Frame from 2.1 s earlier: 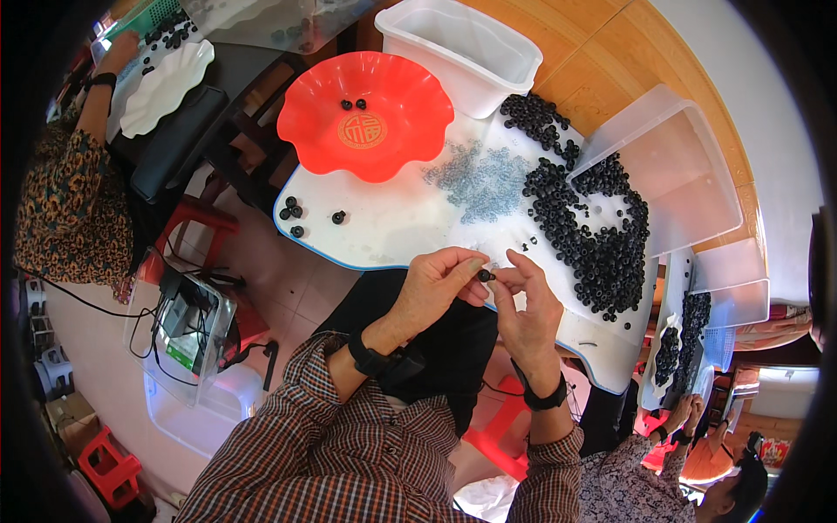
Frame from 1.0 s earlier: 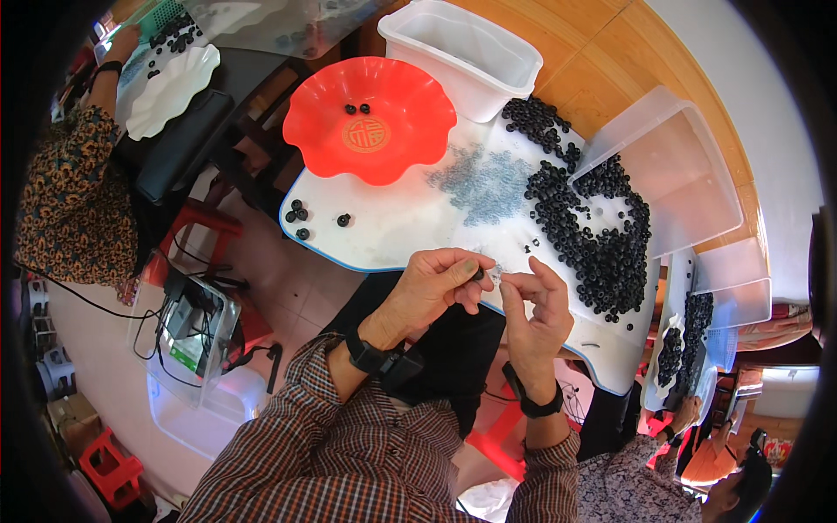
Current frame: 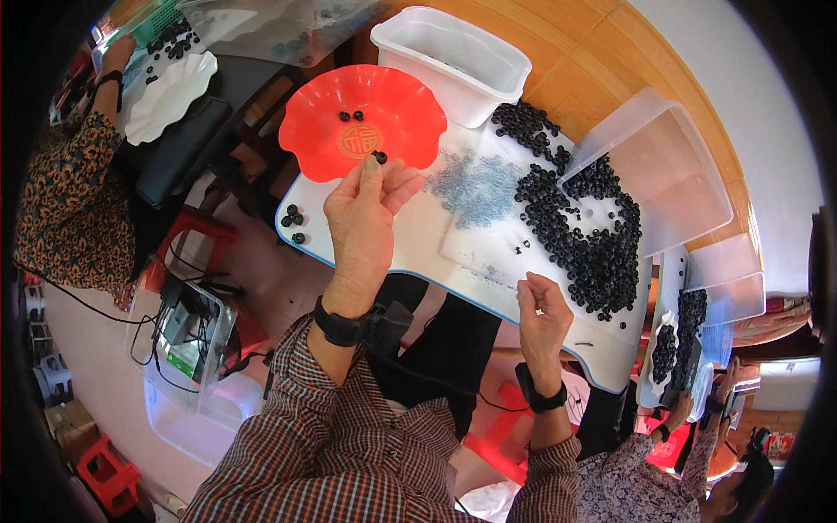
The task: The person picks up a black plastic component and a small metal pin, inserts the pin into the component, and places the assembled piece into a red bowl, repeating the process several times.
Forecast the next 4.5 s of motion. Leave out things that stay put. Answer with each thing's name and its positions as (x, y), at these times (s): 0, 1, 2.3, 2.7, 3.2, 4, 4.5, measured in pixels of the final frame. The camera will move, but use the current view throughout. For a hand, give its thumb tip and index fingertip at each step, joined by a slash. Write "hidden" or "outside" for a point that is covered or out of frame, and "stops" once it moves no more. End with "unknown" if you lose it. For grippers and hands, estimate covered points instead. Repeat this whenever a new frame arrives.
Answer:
black round plastic component: (379, 157) (338, 125) stops
left hand: (369, 158)/(394, 159) (489, 279)/(495, 272) (480, 266)/(480, 269) (481, 266)/(482, 267) (471, 253)/(475, 259) (486, 271)/(491, 265) (481, 262)/(482, 272)
right hand: (523, 287)/(529, 277) (498, 280)/(497, 281) (496, 275)/(485, 282) (495, 275)/(485, 281) (495, 271)/(494, 271) (499, 276)/(492, 279) (483, 281)/(483, 282)

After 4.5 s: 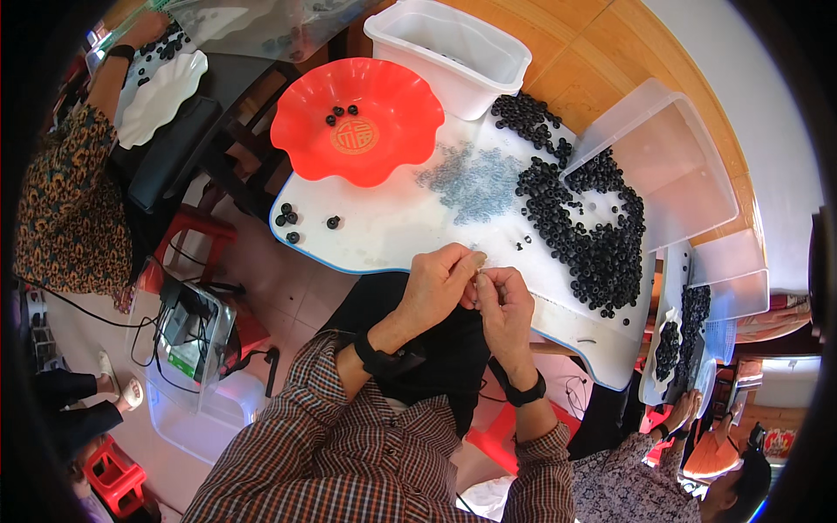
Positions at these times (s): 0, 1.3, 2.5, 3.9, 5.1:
black round plastic component: hidden hidden (530, 259) (512, 274) (481, 277)
left hand: (480, 259)/(480, 269) (500, 276)/(502, 294) (525, 272)/(527, 255) (498, 267)/(515, 269) (470, 268)/(487, 268)
right hand: (481, 278)/(482, 279) (504, 292)/(508, 285) (544, 266)/(542, 260) (528, 290)/(526, 283) (493, 276)/(494, 276)

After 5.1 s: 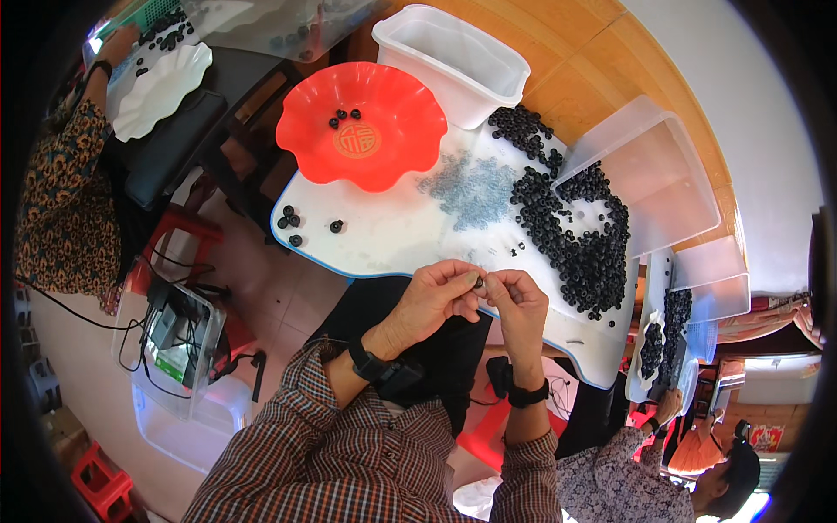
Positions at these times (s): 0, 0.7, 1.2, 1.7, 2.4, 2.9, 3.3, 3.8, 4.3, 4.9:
small black plastic insert: (513, 251) (509, 255) (494, 269) (495, 268) (486, 279) hidden hidden hidden hidden hidden
right hand: (490, 280)/(491, 280) (514, 261)/(518, 256) (497, 279)/(500, 268) (498, 276)/(499, 265) (488, 284)/(492, 276) (489, 284)/(492, 275) (488, 284)/(491, 274) (488, 284)/(490, 275) (481, 291)/(484, 283) (499, 292)/(500, 281)

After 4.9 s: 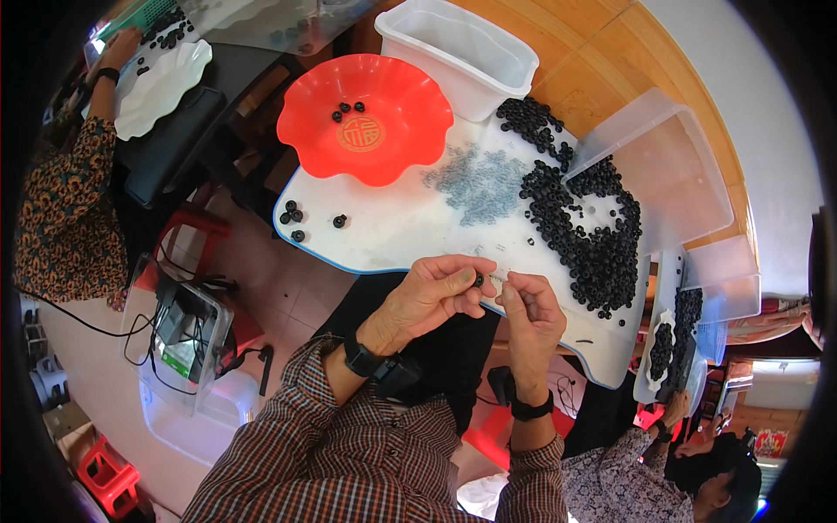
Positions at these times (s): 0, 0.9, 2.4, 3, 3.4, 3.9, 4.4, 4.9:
black round plastic component: (477, 278) (381, 154) (347, 121) stops
black round plastic component: hidden hidden (499, 280) (495, 280) (490, 290) (487, 302) (474, 282) (468, 273)
left hand: (466, 269)/(489, 264) (371, 154)/(396, 155) (492, 285)/(502, 270) (484, 278)/(500, 272) (482, 284)/(496, 283) (485, 292)/(494, 294) (467, 275)/(483, 273) (459, 267)/(476, 264)
right hand: (507, 290)/(509, 279) (497, 290)/(498, 280) (511, 282)/(499, 286) (504, 288)/(504, 284) (491, 299)/(501, 296) (489, 307)/(502, 302) (522, 263)/(527, 259) (517, 263)/(518, 256)

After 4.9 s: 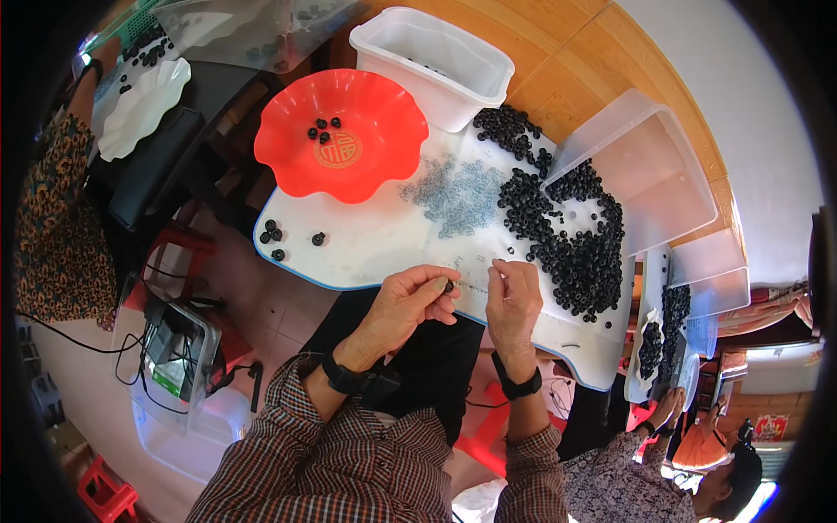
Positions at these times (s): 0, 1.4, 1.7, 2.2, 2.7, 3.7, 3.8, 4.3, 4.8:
black round plastic component: (449, 285) (448, 284) (449, 286) (449, 291) (450, 293) (450, 293) (450, 292) (468, 297) (476, 303)
small black plastic insert: hidden hidden hidden hidden hidden hidden hidden (510, 293) (483, 303)
left hand: (439, 279)/(456, 275) (439, 279)/(454, 273) (439, 281)/(456, 276) (440, 285)/(457, 280) (439, 286)/(456, 280) (441, 285)/(456, 283) (442, 285)/(456, 283) (456, 292)/(473, 286) (464, 294)/(481, 289)
right hand: (497, 272)/(498, 265) (466, 292)/(471, 290) (462, 292)/(464, 291) (460, 294)/(458, 293) (465, 293)/(464, 292) (503, 266)/(502, 255) (504, 266)/(503, 255) (516, 296)/(509, 284) (485, 310)/(487, 298)

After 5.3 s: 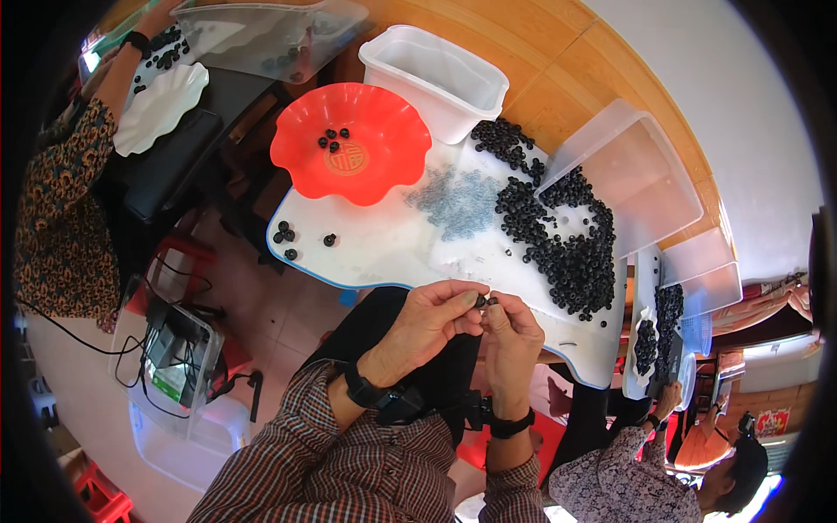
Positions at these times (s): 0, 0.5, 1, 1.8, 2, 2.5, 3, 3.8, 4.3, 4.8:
black round plastic component: (480, 301) (480, 300) (481, 302) (473, 313) (471, 309) (463, 299) (452, 292) (372, 177) (338, 150) (338, 150)
left hand: (467, 293)/(485, 288) (466, 295)/(481, 287) (467, 298)/(479, 290) (468, 302)/(477, 299) (469, 304)/(475, 299) (452, 291)/(470, 286) (445, 282)/(464, 283) (357, 174)/(381, 181) (437, 233)/(447, 230) (479, 274)/(480, 277)
right hand: (492, 307)/(492, 295) (490, 308)/(491, 293) (487, 311)/(492, 299) (479, 317)/(484, 311) (474, 317)/(479, 310) (482, 320)/(485, 303) (474, 316)/(474, 304) (471, 311)/(470, 303) (484, 267)/(487, 257) (526, 267)/(529, 264)

